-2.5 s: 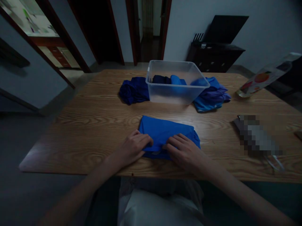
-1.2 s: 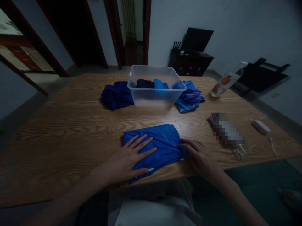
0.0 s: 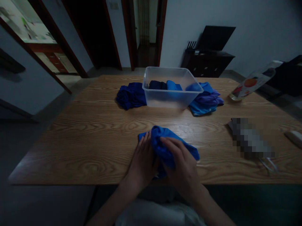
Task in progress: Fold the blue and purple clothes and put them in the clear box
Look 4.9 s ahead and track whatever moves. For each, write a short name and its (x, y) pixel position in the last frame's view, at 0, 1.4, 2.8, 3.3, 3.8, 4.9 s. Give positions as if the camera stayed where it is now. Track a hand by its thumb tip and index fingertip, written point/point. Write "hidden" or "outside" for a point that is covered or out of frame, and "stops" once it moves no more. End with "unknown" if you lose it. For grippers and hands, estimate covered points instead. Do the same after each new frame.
blue T-shirt with white print: (166, 144) (163, 152) (141, 151) (143, 155) (146, 153) (159, 151)
left hand: (159, 156)/(157, 138) (168, 129)/(166, 127) (107, 135)/(109, 127) (101, 147)/(102, 136) (105, 155)/(105, 142) (108, 139)/(110, 136)
right hand: (168, 151)/(161, 138) (193, 149)/(188, 143) (190, 144)/(186, 142) (200, 142)/(197, 129) (197, 146)/(193, 136) (204, 132)/(205, 129)

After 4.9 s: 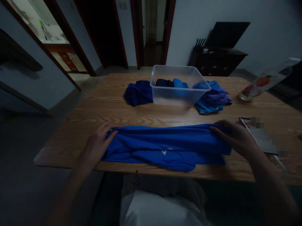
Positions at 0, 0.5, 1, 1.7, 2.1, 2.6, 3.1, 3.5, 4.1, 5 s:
blue T-shirt with white print: (164, 145) (163, 145) (161, 136) (161, 137) (161, 144) stops
left hand: (118, 131)/(119, 129) (123, 140)/(121, 129) (120, 109)/(118, 104) (120, 158)/(121, 155) (114, 163)/(113, 160) (132, 150)/(141, 142) (137, 145)/(138, 140) (138, 167)/(140, 147) (144, 150)/(140, 139) (137, 157)/(135, 140)
right hand: (210, 128)/(211, 127) (204, 154)/(197, 144) (209, 115)/(207, 111) (208, 157)/(203, 153) (210, 171)/(205, 164) (194, 152)/(185, 150) (194, 150)/(188, 147) (198, 153)/(188, 148) (184, 160)/(182, 151) (183, 162)/(180, 152)

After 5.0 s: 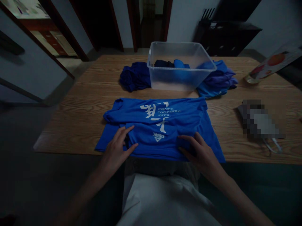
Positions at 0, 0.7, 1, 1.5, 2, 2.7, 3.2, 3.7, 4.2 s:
left hand: (136, 142)/(133, 127) (122, 107)/(125, 103) (121, 101)/(124, 97) (115, 90)/(117, 87) (124, 90)/(122, 84) (126, 93)/(119, 93) (126, 84)/(126, 88) (130, 88)/(130, 86) (126, 92)/(128, 86)
right hand: (181, 147)/(178, 137) (198, 105)/(190, 102) (204, 101)/(192, 99) unknown

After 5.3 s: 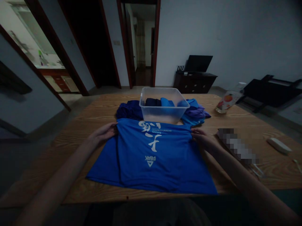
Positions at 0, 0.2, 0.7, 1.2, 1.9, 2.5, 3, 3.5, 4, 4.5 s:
blue T-shirt with white print: (153, 156) (153, 154) (153, 154) (152, 152) (152, 153) (155, 142) (155, 153) (154, 157) stops
left hand: (120, 124)/(120, 124) (120, 122)/(120, 123) (125, 121)/(122, 122) (124, 123)/(120, 120) (127, 124)/(129, 119) (113, 121)/(115, 119) (98, 168)/(110, 167) (99, 184)/(104, 179) (133, 160)/(131, 143) (129, 159)/(125, 140)

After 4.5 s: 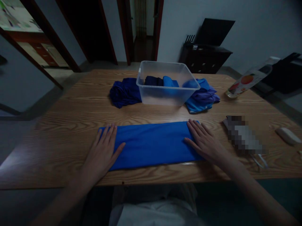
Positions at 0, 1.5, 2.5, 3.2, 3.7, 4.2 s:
left hand: (125, 146)/(119, 126) (156, 166)/(151, 130) (154, 165)/(151, 131) (156, 126)/(167, 128) (156, 126)/(163, 126) (153, 125)/(157, 125)
right hand: (185, 140)/(186, 122) (159, 134)/(157, 123) (155, 139)/(153, 128) (164, 156)/(160, 140) (149, 135)/(153, 124) (148, 134)/(152, 124)

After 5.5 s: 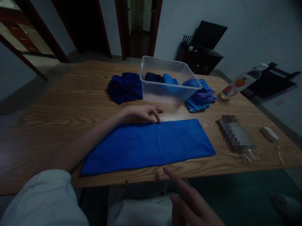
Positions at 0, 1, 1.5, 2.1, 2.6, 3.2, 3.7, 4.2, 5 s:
blue T-shirt with white print: (151, 144) (151, 144) (152, 144) (152, 144) (154, 143) (142, 145) (139, 145) (144, 143) (154, 140)
left hand: (156, 124)/(160, 123) (154, 126)/(161, 124) (153, 123)/(161, 121) (106, 149)/(93, 134) (111, 148)/(95, 138) (108, 150)/(95, 140) (100, 158)/(82, 147) unknown
right hand: (172, 190)/(166, 167) (159, 161)/(160, 149) (209, 155)/(208, 146) (200, 141)/(207, 143) (203, 139)/(207, 142) (168, 144)/(168, 143) (165, 146)/(170, 125) (162, 150)/(165, 129) (162, 154)/(165, 131)

